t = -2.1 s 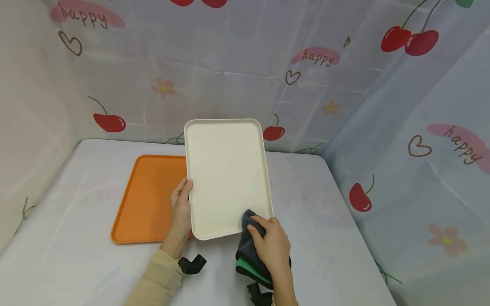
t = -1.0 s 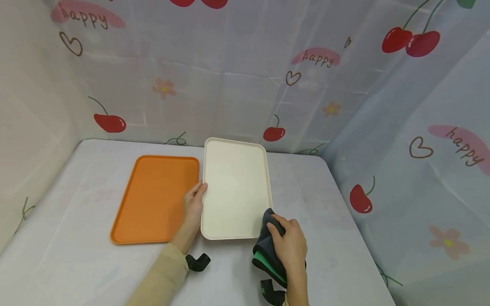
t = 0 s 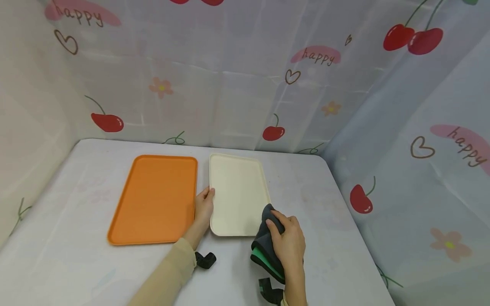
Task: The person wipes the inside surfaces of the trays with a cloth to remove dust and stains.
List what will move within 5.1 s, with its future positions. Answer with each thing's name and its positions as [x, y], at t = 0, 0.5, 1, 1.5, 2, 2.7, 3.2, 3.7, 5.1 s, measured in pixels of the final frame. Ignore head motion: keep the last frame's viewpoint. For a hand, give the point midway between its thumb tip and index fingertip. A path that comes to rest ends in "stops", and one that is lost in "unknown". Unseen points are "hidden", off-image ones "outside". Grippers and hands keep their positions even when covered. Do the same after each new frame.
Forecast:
orange tray: [156, 199] [156, 199] [156, 199] [156, 199] [156, 199] [154, 197] [156, 199] [157, 200] [163, 187]
dark gray and green cloth: [266, 243] [263, 239] [260, 241] [259, 241] [258, 241] [254, 242] [254, 243] hidden [256, 239]
left hand: [215, 187] [214, 187] [187, 180] [120, 174] [120, 181] [125, 184] [126, 187] [130, 185] [131, 175]
right hand: [272, 216] [268, 213] [266, 214] [264, 214] [264, 214] [259, 216] [258, 216] unknown

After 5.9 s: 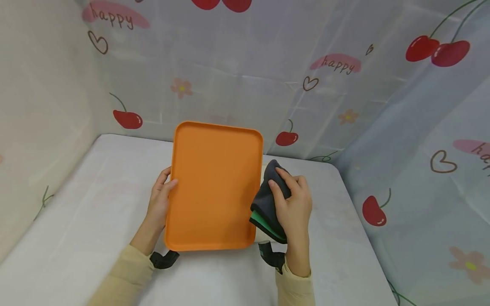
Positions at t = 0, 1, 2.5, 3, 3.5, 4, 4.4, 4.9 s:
orange tray: [214, 187] [225, 195] [231, 199] [230, 198] [225, 194] [217, 189] stops
dark gray and green cloth: [269, 202] [257, 181] [210, 176] [208, 181] [220, 180] [249, 182] [248, 185] [244, 188]
left hand: [180, 173] [196, 178] [200, 181] [198, 182] [194, 179] [186, 174] stops
right hand: [276, 175] [266, 152] [208, 149] [204, 156] [222, 153] [252, 155] [255, 157] [254, 159]

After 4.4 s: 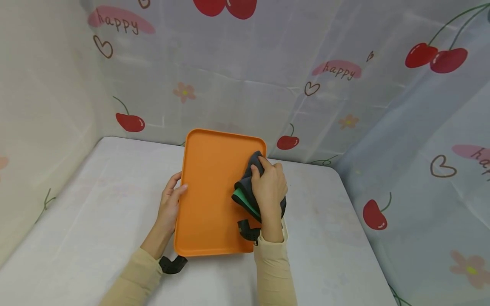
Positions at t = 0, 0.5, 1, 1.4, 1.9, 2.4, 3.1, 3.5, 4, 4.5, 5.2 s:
orange tray: [221, 193] [222, 194] [225, 196] [228, 198] [231, 200] [231, 199] [226, 196] [221, 193] [220, 192] [222, 193] [225, 193]
dark gray and green cloth: [250, 188] [247, 191] [232, 192] [219, 194] [207, 196] [207, 199] [221, 202] [240, 203] [247, 206] stops
left hand: [190, 177] [192, 178] [195, 179] [197, 181] [201, 183] [200, 183] [193, 179] [188, 177] [188, 176] [190, 177] [193, 177]
right hand: [258, 161] [256, 162] [240, 164] [223, 165] [202, 171] [202, 174] [221, 174] [246, 174] [256, 176] stops

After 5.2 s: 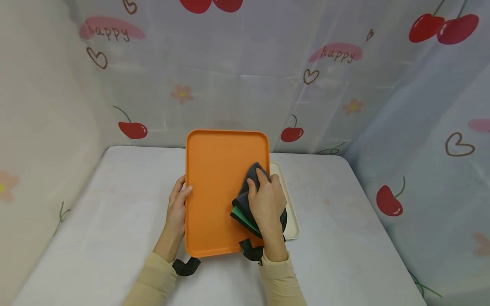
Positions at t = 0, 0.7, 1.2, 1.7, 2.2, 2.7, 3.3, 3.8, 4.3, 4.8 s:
dark gray and green cloth: [249, 202] [233, 206] [213, 213] [207, 217] [210, 215] [217, 216] [241, 212] [253, 212] [252, 213] [248, 215]
right hand: [255, 173] [235, 178] [209, 187] [199, 192] [201, 190] [212, 188] [241, 183] [257, 182] [257, 183] [254, 185]

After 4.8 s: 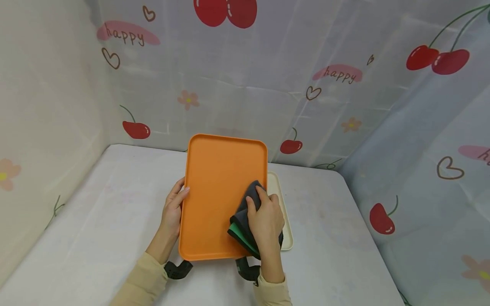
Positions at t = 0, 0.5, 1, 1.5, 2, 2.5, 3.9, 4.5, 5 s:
dark gray and green cloth: [246, 221] [233, 224] [213, 228] [200, 235] [203, 235] [215, 233] [245, 239] [229, 244] [208, 246]
right hand: [253, 192] [239, 195] [214, 200] [196, 209] [199, 209] [214, 206] [253, 209] [235, 214] [207, 218]

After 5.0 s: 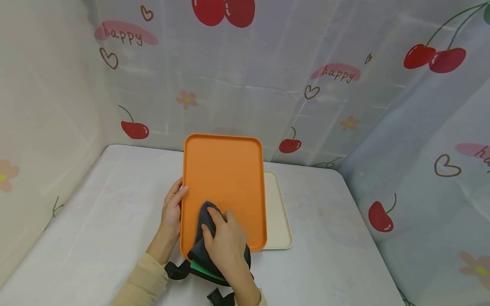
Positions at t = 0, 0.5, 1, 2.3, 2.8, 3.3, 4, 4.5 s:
dark gray and green cloth: [207, 245] [198, 250] [202, 254] [250, 249] [248, 251] [240, 254] [217, 259] [200, 265]
right hand: [207, 217] [190, 225] [194, 227] [254, 220] [254, 221] [245, 222] [219, 229] [196, 238]

